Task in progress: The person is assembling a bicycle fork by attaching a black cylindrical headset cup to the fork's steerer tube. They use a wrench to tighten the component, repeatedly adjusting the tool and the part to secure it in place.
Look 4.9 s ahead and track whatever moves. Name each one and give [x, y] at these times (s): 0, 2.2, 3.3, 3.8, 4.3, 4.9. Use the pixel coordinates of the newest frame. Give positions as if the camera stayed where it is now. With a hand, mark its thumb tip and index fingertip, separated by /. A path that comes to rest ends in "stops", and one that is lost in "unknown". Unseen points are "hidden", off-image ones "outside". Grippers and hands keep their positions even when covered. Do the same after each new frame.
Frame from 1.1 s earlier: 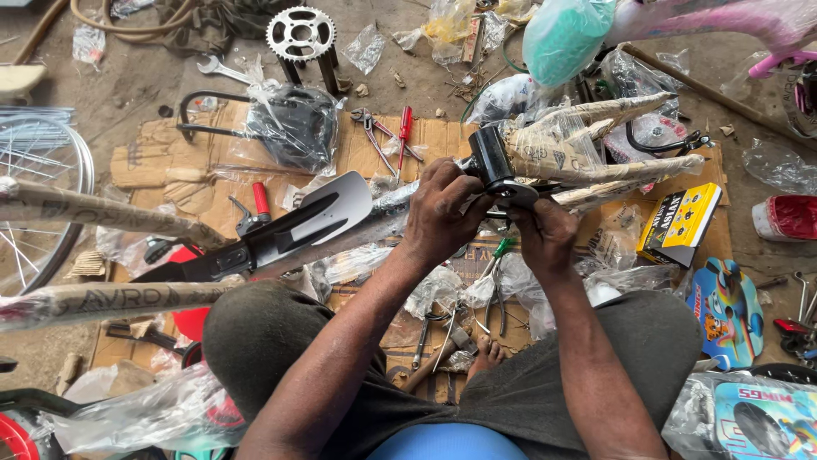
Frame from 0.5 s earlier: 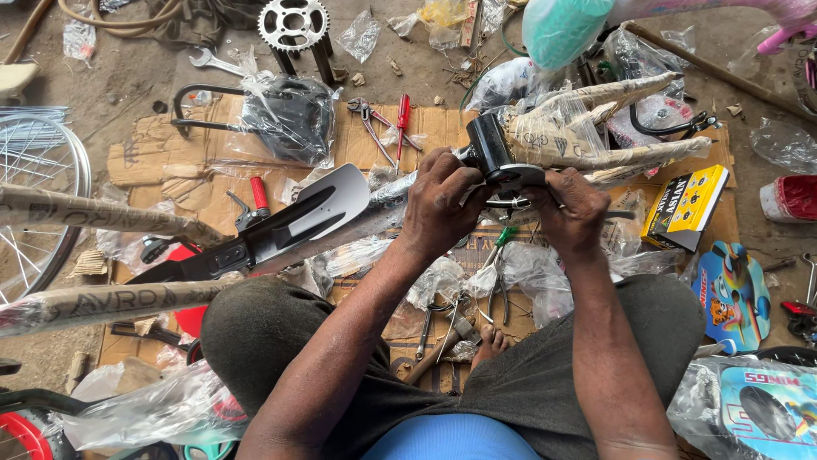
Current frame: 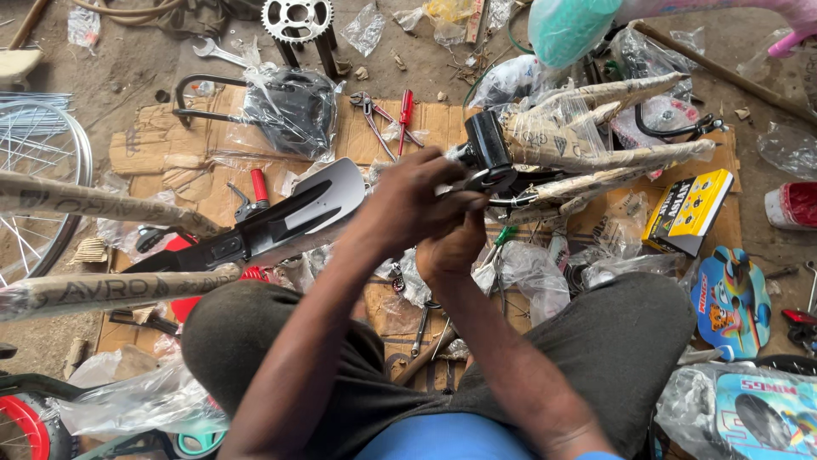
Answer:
flat dark metal wrench: [472, 185] hidden hidden [497, 193] [478, 216] [508, 226]
left hand: [470, 204]/[454, 182] [493, 181]/[474, 177] [670, 87]/[667, 66] [393, 196]/[373, 190] [433, 205]/[432, 206] [499, 170]/[538, 188]
right hand: [484, 197]/[455, 196] [475, 195]/[468, 179] [513, 193]/[515, 182] [499, 216]/[485, 220] [436, 263]/[408, 272] [495, 254]/[470, 263]

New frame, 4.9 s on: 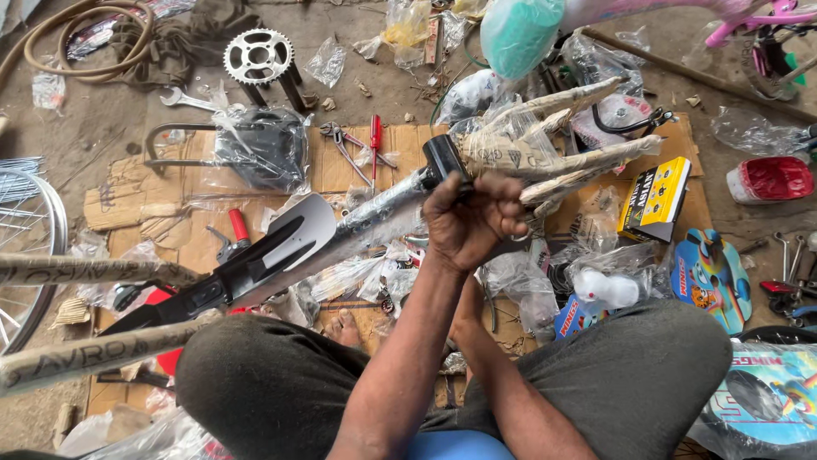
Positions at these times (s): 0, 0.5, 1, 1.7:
flat dark metal wrench: [469, 235] [492, 240] hidden hidden
left hand: [452, 182]/[490, 195] [481, 175]/[481, 196] [477, 181]/[476, 201] [470, 177]/[484, 197]
right hand: [472, 262]/[450, 273] [464, 263]/[447, 270] [451, 261]/[438, 265] [446, 263]/[434, 267]

